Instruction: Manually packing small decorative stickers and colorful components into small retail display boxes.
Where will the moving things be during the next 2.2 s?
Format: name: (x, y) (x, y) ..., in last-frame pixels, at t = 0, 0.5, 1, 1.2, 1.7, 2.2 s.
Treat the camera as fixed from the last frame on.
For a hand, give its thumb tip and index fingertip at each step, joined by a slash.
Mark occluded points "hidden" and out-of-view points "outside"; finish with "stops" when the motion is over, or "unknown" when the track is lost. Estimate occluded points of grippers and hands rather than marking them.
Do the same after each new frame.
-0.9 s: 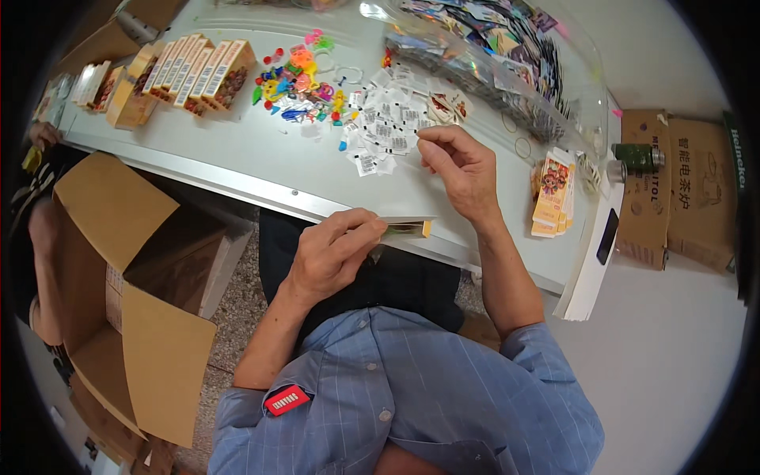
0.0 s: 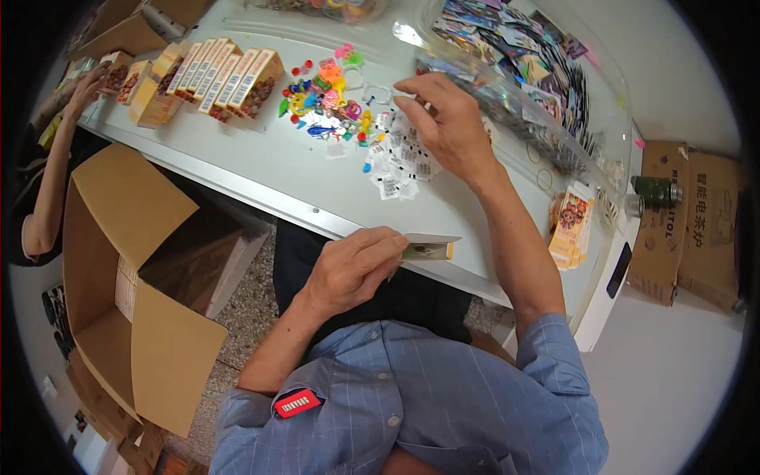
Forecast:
small yellow retail box: (425, 248) (386, 222) (381, 225) (380, 223) (410, 231) (419, 224)
left hand: (393, 261)/(401, 241) (371, 246)/(357, 219) (359, 242)/(346, 223) (355, 237)/(347, 222) (377, 245)/(380, 225) (392, 238)/(408, 215)
right hand: (402, 103)/(401, 88) (383, 98)/(386, 83) (383, 98)/(382, 76) (390, 94)/(387, 76) (449, 227)/(440, 204) (437, 218)/(428, 203)

